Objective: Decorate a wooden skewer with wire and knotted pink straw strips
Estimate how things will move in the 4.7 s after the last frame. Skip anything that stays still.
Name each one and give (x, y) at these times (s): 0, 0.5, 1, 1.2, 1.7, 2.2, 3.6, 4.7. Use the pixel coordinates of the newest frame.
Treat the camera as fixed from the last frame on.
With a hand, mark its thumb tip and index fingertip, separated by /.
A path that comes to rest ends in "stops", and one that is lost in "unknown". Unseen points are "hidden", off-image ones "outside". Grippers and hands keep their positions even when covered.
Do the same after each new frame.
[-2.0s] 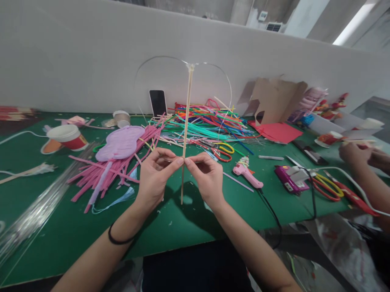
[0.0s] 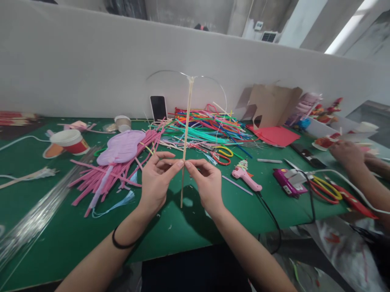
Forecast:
wooden skewer with wire loops: (186, 142) (185, 142) (184, 142) (183, 141) (184, 141) (182, 141) (182, 149) (182, 151)
right hand: (187, 164)/(186, 164) (186, 164)/(186, 166) (184, 164)/(186, 167) (184, 164)/(183, 167) (184, 164)/(184, 166) (183, 164)/(184, 165) (184, 168)/(182, 166) (182, 174)/(186, 170)

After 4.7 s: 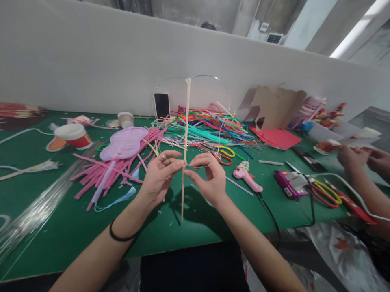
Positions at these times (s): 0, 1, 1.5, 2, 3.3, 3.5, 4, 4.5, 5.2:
wooden skewer with wire loops: (186, 149) (182, 144) (190, 146) (168, 149) (167, 153) (169, 156) (181, 172) (177, 167) (176, 172)
left hand: (184, 163)/(179, 155) (183, 161)/(176, 155) (181, 165)/(184, 154) (182, 171)/(181, 168) (181, 171)/(180, 171) (178, 172)/(178, 171) (182, 171)/(181, 169) (184, 176)/(181, 177) (182, 179)/(180, 178)
right hand: (185, 172)/(189, 168) (179, 176)/(178, 177) (187, 170)/(182, 171) (186, 184)/(182, 188) (181, 187)/(178, 191) (182, 187)/(179, 188) (186, 175)/(185, 174) (185, 177)/(186, 181) (188, 184)/(187, 183)

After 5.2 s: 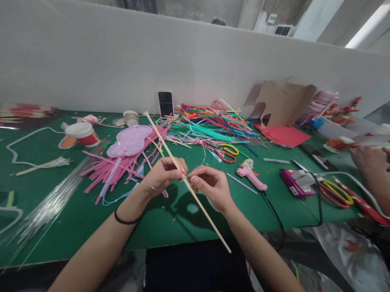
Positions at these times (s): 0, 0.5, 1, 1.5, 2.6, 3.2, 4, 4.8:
wooden skewer with wire loops: (179, 168) (175, 160) (175, 156) (191, 156) (212, 172) (213, 174) (214, 174) (226, 171)
left hand: (184, 175)/(183, 174) (189, 177)/(186, 175) (190, 171)/(185, 169) (171, 147)/(175, 145) (174, 151)/(172, 151) (178, 153)/(176, 152) (179, 154)/(176, 153) (170, 148)/(175, 151)
right hand: (190, 180)/(189, 179) (189, 175)/(189, 181) (190, 169)/(190, 174) (203, 174)/(198, 178) (233, 185)/(228, 186) (234, 187)/(229, 190) (234, 188)/(231, 189) (246, 183)/(242, 179)

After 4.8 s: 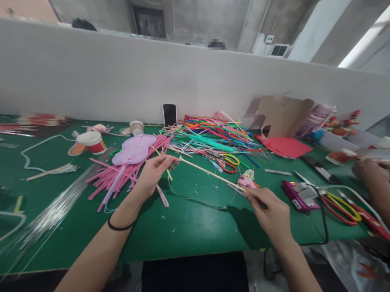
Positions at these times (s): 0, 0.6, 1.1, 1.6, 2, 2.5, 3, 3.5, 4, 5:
wooden skewer with wire loops: (227, 182) (230, 186) (230, 185) (229, 185) (230, 187) (230, 189) (227, 189) (227, 190) (233, 188) (190, 190)
left hand: (173, 158)/(177, 161) (182, 165)/(181, 169) (177, 158)/(182, 162) (182, 166)/(182, 164) (181, 166)/(182, 166) (179, 167)/(178, 169) (176, 166)/(175, 168) (176, 167)/(175, 170) (184, 171)/(182, 173) (178, 159)/(179, 161)
right hand: (247, 195)/(242, 190) (250, 195)/(243, 189) (250, 195)/(244, 190) (246, 195)/(240, 190) (246, 195)/(241, 190) (244, 196)/(240, 192) (242, 197)/(238, 193) (243, 197)/(237, 193) (252, 196)/(247, 193) (199, 212)/(194, 210)

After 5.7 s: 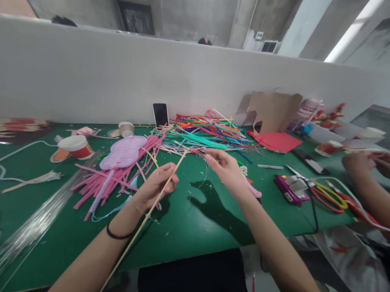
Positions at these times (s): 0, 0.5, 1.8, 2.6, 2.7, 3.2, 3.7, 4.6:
wooden skewer with wire loops: (155, 203) (164, 206) (129, 173) (128, 178) (129, 179) (132, 184) stops
pink hot glue gun: (250, 186) (250, 186) (243, 181) (210, 184) (206, 184) (208, 182) stops
left hand: (176, 169)/(173, 174) (184, 178)/(182, 178) (176, 167)/(171, 164) (174, 166)/(171, 163) (174, 167)/(172, 164) (176, 170)/(176, 168) stops
right hand: (205, 157)/(202, 152) (193, 166)/(194, 169) (244, 185)/(248, 184) (200, 194)/(207, 190) (197, 195)/(207, 193) (199, 192)/(210, 193) stops

